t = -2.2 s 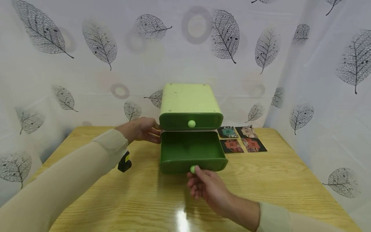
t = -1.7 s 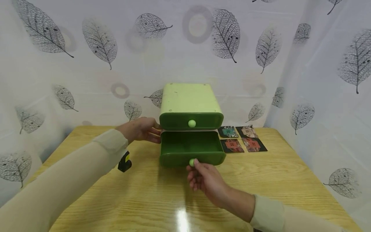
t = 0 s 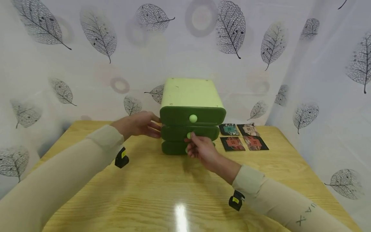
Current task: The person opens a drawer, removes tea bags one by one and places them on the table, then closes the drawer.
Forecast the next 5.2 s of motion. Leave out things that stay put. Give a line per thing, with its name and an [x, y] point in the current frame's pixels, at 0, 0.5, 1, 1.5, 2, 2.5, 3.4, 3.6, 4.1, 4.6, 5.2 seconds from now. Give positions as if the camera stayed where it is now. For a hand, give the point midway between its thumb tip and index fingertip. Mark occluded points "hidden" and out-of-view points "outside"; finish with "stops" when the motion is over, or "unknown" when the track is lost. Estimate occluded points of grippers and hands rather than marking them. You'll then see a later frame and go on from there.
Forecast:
green drawer with round knob: [184, 148] [184, 148] [188, 148] [188, 148] [188, 152] [188, 158] [190, 169] [190, 171] [191, 175] stops
left hand: [162, 122] [158, 130] [163, 142] stops
right hand: [188, 137] [189, 144] [188, 153] [186, 154] [186, 160] [186, 171] [188, 191] [188, 196] [189, 206] [187, 215] [188, 183]

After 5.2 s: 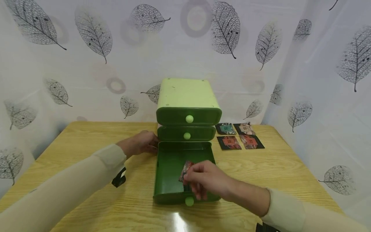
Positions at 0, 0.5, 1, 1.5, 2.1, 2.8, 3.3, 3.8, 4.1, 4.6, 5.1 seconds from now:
red and black tea bag with barcode: [189, 185] [193, 181] [194, 178] [196, 171] [207, 153] [238, 141] [254, 146] [259, 155] stops
right hand: [184, 182] [188, 178] [190, 180] [192, 163] [212, 147] [246, 140] [263, 145] [271, 159] [270, 163] [269, 159] [242, 152]

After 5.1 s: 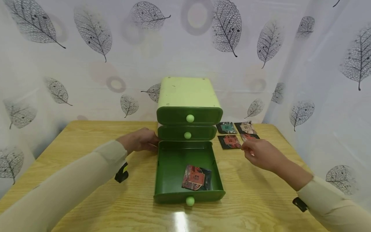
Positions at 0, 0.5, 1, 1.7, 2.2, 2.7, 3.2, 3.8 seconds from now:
red and black tea bag: [197, 178] [197, 178] [197, 178] [191, 179] [196, 178] [211, 161] [231, 153] [238, 156]
right hand: [243, 152] [213, 162] [195, 170] [188, 176] [193, 166] [218, 152] [242, 147] [250, 155]

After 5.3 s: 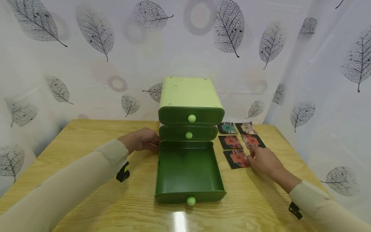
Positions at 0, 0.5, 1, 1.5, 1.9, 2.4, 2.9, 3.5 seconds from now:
green drawer with round knob: [190, 174] [190, 174] [190, 174] [190, 174] [189, 173] [189, 166] [188, 159] hidden
right hand: [249, 159] [242, 176] [230, 212] [195, 214] [185, 207] [185, 189] [184, 172] unknown

